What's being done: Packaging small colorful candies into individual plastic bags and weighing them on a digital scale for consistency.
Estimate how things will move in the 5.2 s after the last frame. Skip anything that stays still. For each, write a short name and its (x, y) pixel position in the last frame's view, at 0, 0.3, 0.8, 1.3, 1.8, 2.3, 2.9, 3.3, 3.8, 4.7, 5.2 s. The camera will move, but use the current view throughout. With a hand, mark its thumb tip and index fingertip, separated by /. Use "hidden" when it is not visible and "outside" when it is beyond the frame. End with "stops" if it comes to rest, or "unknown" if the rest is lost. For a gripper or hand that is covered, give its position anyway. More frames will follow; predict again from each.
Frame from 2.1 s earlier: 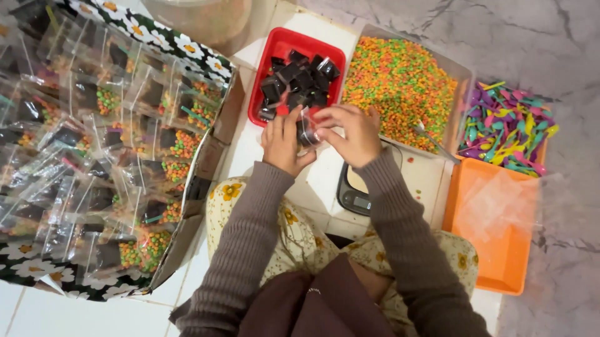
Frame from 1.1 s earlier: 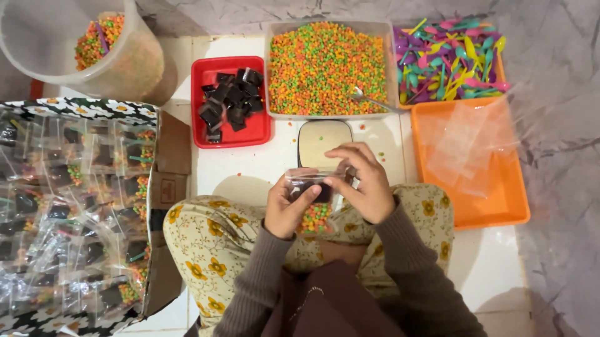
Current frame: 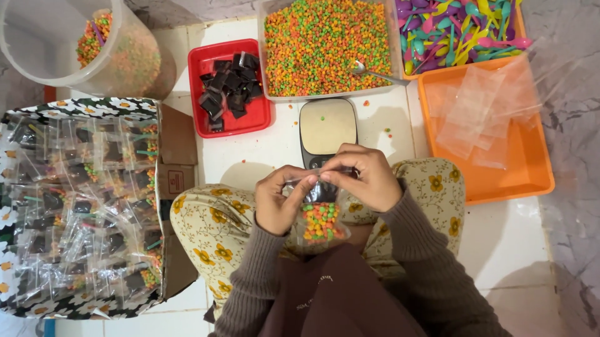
clear bag of candy and chocolate: (321, 208) (320, 200) (314, 200) (172, 144) (158, 136) (163, 136) (158, 136) (137, 140) hidden hidden hidden
left hand: (317, 177)/(315, 173) (312, 171)/(313, 171) (308, 175)/(309, 177) (179, 146)/(169, 137) (172, 147)/(154, 137) (176, 150)/(159, 137) (177, 136)/(146, 140) (134, 139)/(118, 135) (256, 179)/(251, 168) (329, 167)/(328, 145) (431, 202)/(447, 129)
right hand: (323, 175)/(322, 174) (326, 170)/(324, 169) (330, 174)/(327, 171) (353, 147)/(349, 143) (433, 124)/(428, 127) (416, 122)/(412, 122) (427, 128)/(423, 127) (460, 140)/(451, 139) (465, 169)/(472, 164) (481, 150)/(483, 140) (443, 154)/(444, 130)

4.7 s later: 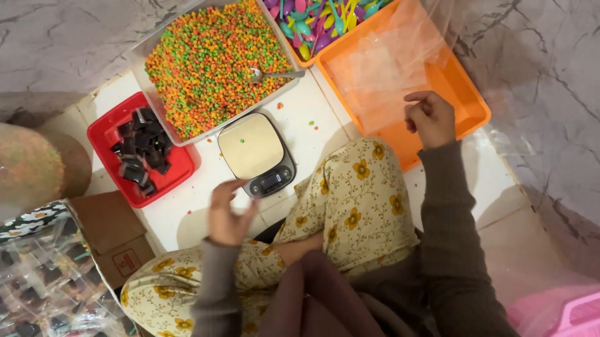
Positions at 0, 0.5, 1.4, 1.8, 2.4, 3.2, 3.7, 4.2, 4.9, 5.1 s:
small clear zip bag: hidden (339, 168) (326, 159) (326, 163) (323, 167) (323, 178) (311, 171) (292, 162) (252, 183) (250, 183)
small pink plastic spoon: hidden hidden hidden hidden hidden hidden hidden hidden (321, 33) (322, 46)
left hand: (258, 200)/(246, 180) (358, 204)/(338, 128) (346, 192)/(312, 124) (342, 195)/(317, 126) (338, 199)/(317, 135) (322, 174)/(321, 173) (327, 184)/(307, 138) (307, 179)/(287, 140) (263, 195)/(237, 163) (262, 195)/(234, 163)
right hand: (410, 111)/(407, 100) (350, 151)/(344, 123) (339, 153)/(331, 142) (336, 155)/(330, 148) (330, 169)/(326, 154) (342, 162)/(337, 144) (327, 157)/(327, 144) (297, 162)/(284, 128) (326, 53)/(318, 47) (329, 41)/(321, 40)

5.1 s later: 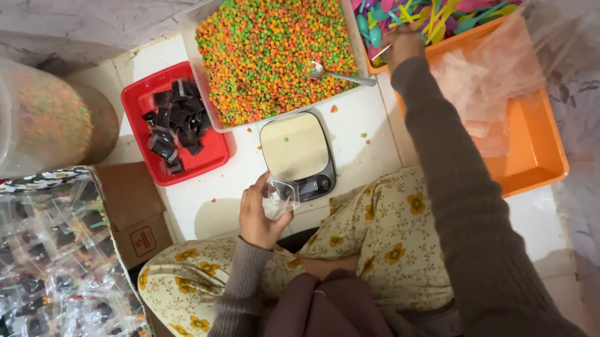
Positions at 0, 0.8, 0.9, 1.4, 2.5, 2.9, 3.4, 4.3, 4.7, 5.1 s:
small clear zip bag: (280, 198) (292, 193) (293, 198) (269, 203) (256, 90) (265, 74) (243, 78) (246, 85) (264, 80) (242, 86)
metal spoon: (337, 76) (337, 76) (337, 76) (339, 77) (306, 52) (288, 50) (352, 66) (300, 55) (266, 70) (343, 76)
small pink plastic spoon: (382, 51) (283, 209) (281, 207) (250, 210) hidden hidden hidden hidden hidden hidden
left hand: (290, 211)/(267, 173) (305, 211)/(275, 171) (302, 215)/(272, 174) (278, 219)/(244, 181) (262, 108)/(234, 74) (271, 94)/(240, 53) (255, 98)/(217, 59) (254, 105)/(222, 67) (271, 100)/(238, 59) (251, 101)/(216, 66)
right hand: (391, 47)/(384, 45) (288, 207)/(286, 201) (300, 172)/(296, 162) (359, 81)/(362, 71) (338, 38)/(326, 39) (313, 31)/(301, 35) (362, 51)/(358, 55) (330, 38)/(320, 40) (272, 59)/(265, 58) (354, 58)/(357, 63)

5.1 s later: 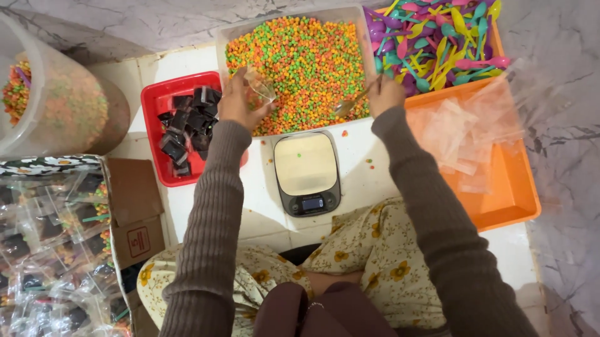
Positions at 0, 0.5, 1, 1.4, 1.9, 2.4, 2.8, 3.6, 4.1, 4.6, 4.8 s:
small clear zip bag: (259, 91) (251, 91) (261, 91) (279, 86) (250, 79) (280, 129) (303, 172) (316, 168) stops
metal spoon: (356, 98) (312, 95) (319, 69) (299, 72) (348, 93) (349, 105) (349, 113) stops
small pink plastic spoon: hidden hidden hidden hidden hidden hidden (302, 165) (294, 182) stops
left hand: (271, 105)/(244, 67) (264, 108)/(236, 69) (270, 111)/(246, 70) (291, 105)/(268, 62) (271, 88)/(237, 55) (293, 135)/(267, 109) (314, 190)/(280, 142) (255, 203)/(244, 184) stops
right hand: (370, 83)/(370, 88) (330, 90)/(323, 88) (349, 60)/(339, 60) (310, 64)/(303, 62) (377, 83)/(369, 81) (372, 112)/(382, 98) (317, 169)/(313, 166) (363, 153)/(366, 148) (377, 153)/(377, 151) (350, 156)/(356, 153) (348, 156)/(355, 154)

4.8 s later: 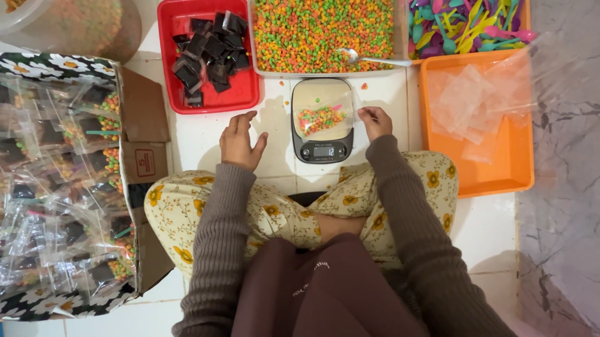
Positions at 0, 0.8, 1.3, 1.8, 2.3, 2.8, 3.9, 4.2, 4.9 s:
small clear zip bag: (325, 116) (208, 103) (145, 120) (159, 114) (193, 107) (237, 124) (284, 200) (310, 204) (306, 210)
dark chocolate piece: hidden hidden (210, 70) (201, 76) (169, 103) (224, 127) (286, 199) (300, 204) (302, 216)
left hand: (265, 135)/(256, 114) (232, 124)/(174, 82) (158, 115)/(105, 107) (169, 113)/(112, 100) (214, 125)/(165, 88) (257, 148)/(202, 95) (287, 181)/(282, 169) (284, 181)/(280, 172) (298, 203)/(294, 194)
right hand: (356, 108)/(362, 109) (212, 101)/(207, 90) (207, 87)/(209, 69) (197, 74)/(200, 72) (183, 110)/(173, 103) (238, 139)/(236, 126) (303, 192)/(290, 165) (298, 187)/(303, 142) (307, 195)/(305, 190)

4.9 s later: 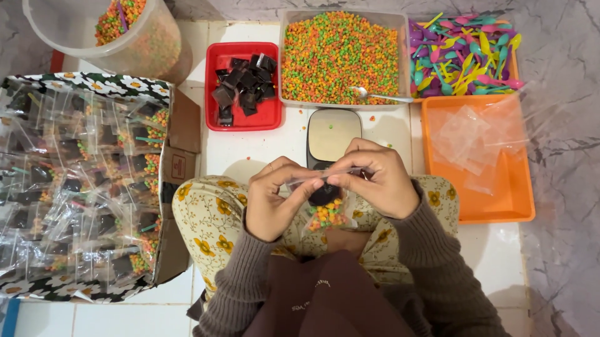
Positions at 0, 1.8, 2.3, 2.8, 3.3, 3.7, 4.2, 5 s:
small clear zip bag: (326, 199) (156, 200) (149, 198) (131, 206) hidden hidden hidden hidden
empty clear zip bag: hidden hidden hidden hidden hidden hidden (439, 154) (403, 195)
dark chocolate piece: (324, 194) (161, 199) (152, 199) hidden hidden hidden hidden hidden
left hand: (322, 181)/(320, 173) (167, 205)/(151, 199) (160, 204)/(138, 200) (134, 201)/(103, 199) (256, 176)/(251, 164) (242, 176)/(238, 167) (238, 174)/(235, 167) (398, 223)/(432, 151)
right hand: (329, 178)/(328, 174) (491, 152)/(489, 152) unknown

